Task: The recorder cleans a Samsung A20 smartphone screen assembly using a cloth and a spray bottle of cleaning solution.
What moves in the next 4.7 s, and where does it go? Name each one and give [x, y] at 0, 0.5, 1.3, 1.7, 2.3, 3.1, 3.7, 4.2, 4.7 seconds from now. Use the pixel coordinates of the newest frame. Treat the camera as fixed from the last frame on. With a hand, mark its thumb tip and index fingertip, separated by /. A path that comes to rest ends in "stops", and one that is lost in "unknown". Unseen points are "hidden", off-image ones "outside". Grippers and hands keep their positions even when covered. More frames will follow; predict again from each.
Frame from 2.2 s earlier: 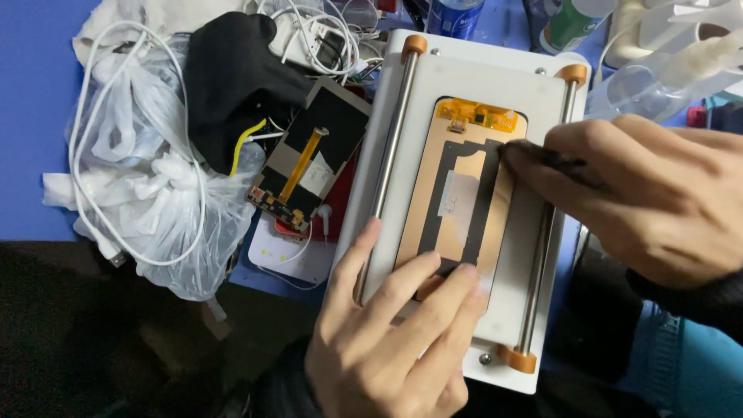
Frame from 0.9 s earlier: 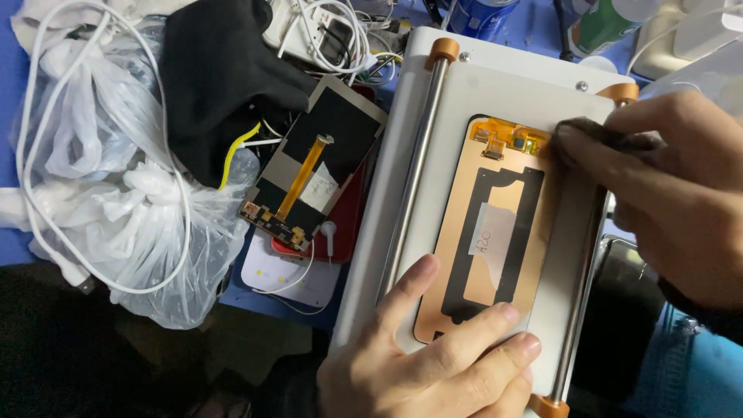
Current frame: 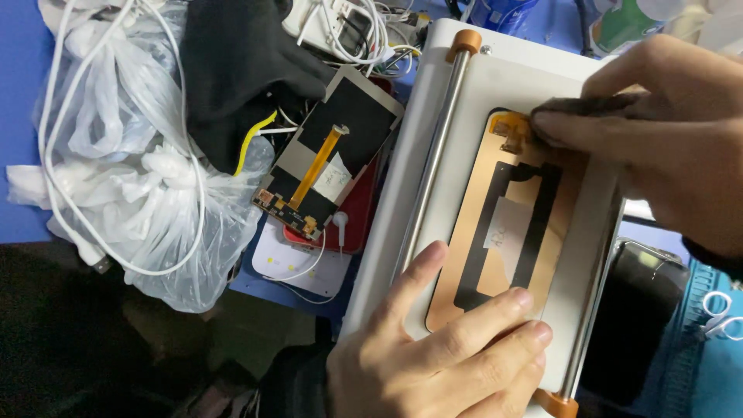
dirty grey cleaning cloth: [577, 108] [558, 96] [600, 118] [555, 106] [630, 85] [593, 119] [607, 127] [625, 138] [632, 114]
left hand: [526, 373]/[530, 366] [521, 367]/[529, 363] [521, 356]/[530, 358] [517, 358]/[530, 358] [518, 364]/[529, 364] [519, 384]/[517, 361] [522, 387]/[518, 363] [524, 380]/[517, 366] [518, 389]/[518, 364]
right hand: [573, 143]/[529, 118] [576, 117]/[514, 107] [610, 147]/[560, 131] [601, 142]/[521, 118] [618, 152]/[591, 120] [613, 143]/[566, 121] [606, 160]/[564, 131] [612, 167]/[581, 140] [605, 132]/[629, 94]

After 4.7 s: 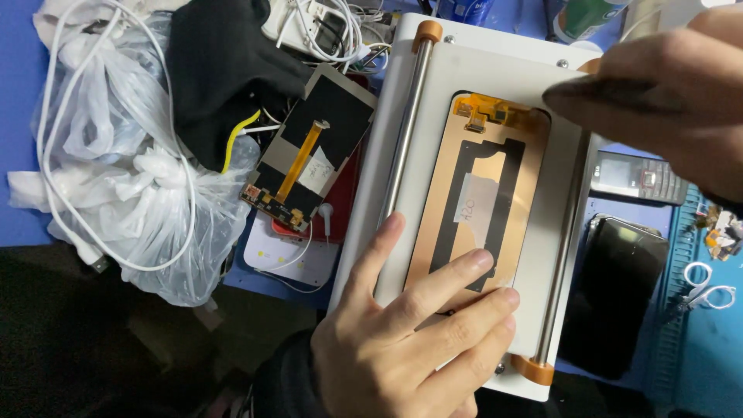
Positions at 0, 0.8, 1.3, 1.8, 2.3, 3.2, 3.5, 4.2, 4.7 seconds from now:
dirty grey cleaning cloth: [598, 91] [581, 126] [622, 111] [593, 134] [593, 179] [602, 123] [596, 107] [579, 110] [573, 124]
left hand: [495, 350]/[498, 330] [498, 353]/[506, 330] [487, 353]/[511, 329] [490, 343]/[505, 319] [443, 338]/[466, 309] [479, 346]/[493, 319] [466, 344]/[508, 312] [459, 349]/[496, 314] [463, 356]/[495, 319]
right hand: [575, 109]/[592, 71] [592, 159]/[569, 129] [608, 152]/[584, 130] [607, 174]/[565, 137] [607, 199]/[573, 177] [621, 151]/[588, 122] [619, 131]/[562, 118] [598, 139]/[579, 105] [590, 165]/[576, 138]

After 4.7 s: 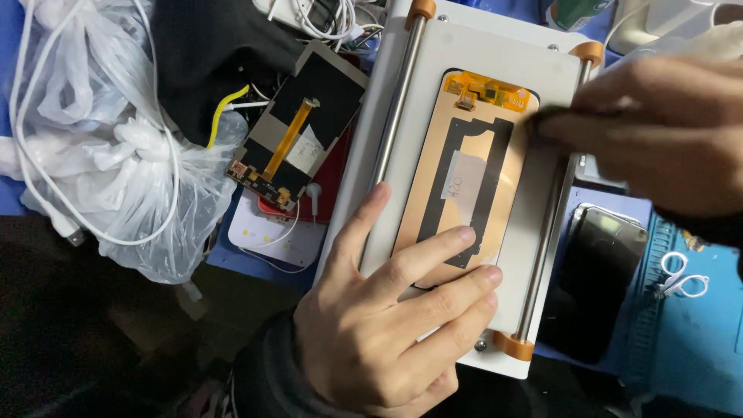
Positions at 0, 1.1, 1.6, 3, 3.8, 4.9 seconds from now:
dirty grey cleaning cloth: [563, 115] [506, 265] [530, 212] [500, 68] [473, 151] [433, 162]
left hand: [448, 340]/[481, 304] [433, 338]/[451, 315] [425, 323]/[452, 301] [407, 297]/[420, 283] [388, 312]/[390, 281] [377, 308]/[387, 290]
right hand: [578, 156]/[566, 129] [551, 298]/[504, 281] [544, 243]/[513, 219] [530, 70]/[500, 63] [509, 144]/[465, 148] [470, 167]/[429, 165]

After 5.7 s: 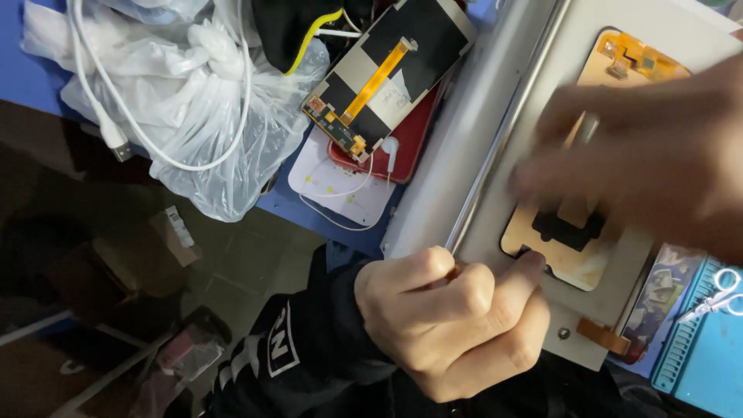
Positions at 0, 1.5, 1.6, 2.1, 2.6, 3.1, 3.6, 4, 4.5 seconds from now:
dirty grey cleaning cloth: [525, 183] [579, 58] [601, 32] [632, 33] [664, 33] [668, 37] [673, 36] [656, 43] [661, 38]
left hand: [507, 311]/[516, 293] outside/[587, 260] [567, 416]/[585, 260] [583, 414]/[580, 265] [586, 402]/[558, 264] [585, 402]/[564, 264] [590, 395]/[562, 261] [590, 393]/[557, 259] [583, 391]/[558, 256]
right hand: [566, 198]/[530, 189] [591, 121]/[553, 108] [595, 73]/[574, 59] [635, 64]/[623, 32] [637, 49]/[630, 33] [633, 46]/[618, 39] [608, 40]/[600, 27] [612, 50]/[609, 35] [623, 48]/[619, 7]

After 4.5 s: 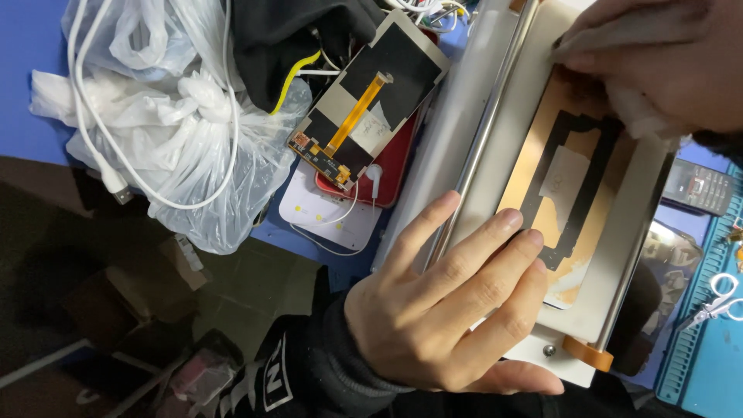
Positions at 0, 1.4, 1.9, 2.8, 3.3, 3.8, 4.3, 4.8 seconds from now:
dirty grey cleaning cloth: [621, 56] [668, 74] [647, 75] [669, 81] [675, 95] [676, 78] [663, 116] [675, 129]
right hand: [587, 66]/[580, 29] [630, 90]/[609, 69] [629, 94]/[610, 82] [636, 105]/[622, 83] [640, 98]/[625, 83] [713, 121]/[692, 112] [646, 127]/[642, 113] [658, 148]/[645, 120]

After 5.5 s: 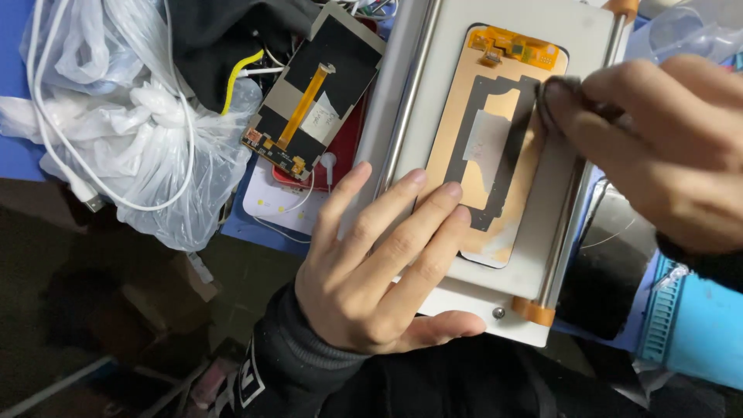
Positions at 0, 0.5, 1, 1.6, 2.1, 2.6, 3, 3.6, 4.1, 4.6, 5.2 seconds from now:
dirty grey cleaning cloth: [569, 102] [508, 83] [457, 198] [449, 185] [453, 198] [504, 237] [464, 238] [514, 207] [496, 218] [505, 215] [570, 260]
left hand: [488, 327]/[457, 216] [485, 330]/[456, 216] [457, 270]/[410, 175] [400, 261]/[397, 190] [402, 266]/[400, 198] [390, 260]/[404, 203] [392, 260]/[406, 204] [395, 260]/[407, 208] [395, 257]/[410, 199] [399, 260]/[417, 199] [404, 265]/[418, 199]
right hand: [585, 166]/[547, 123] [536, 119]/[494, 74] [510, 208]/[441, 179] [498, 210]/[433, 169] [494, 225]/[422, 187] [560, 294]/[480, 262] [531, 287]/[450, 247] [521, 254]/[485, 222] [531, 266]/[473, 224] [538, 254]/[465, 207] [618, 266]/[585, 233]

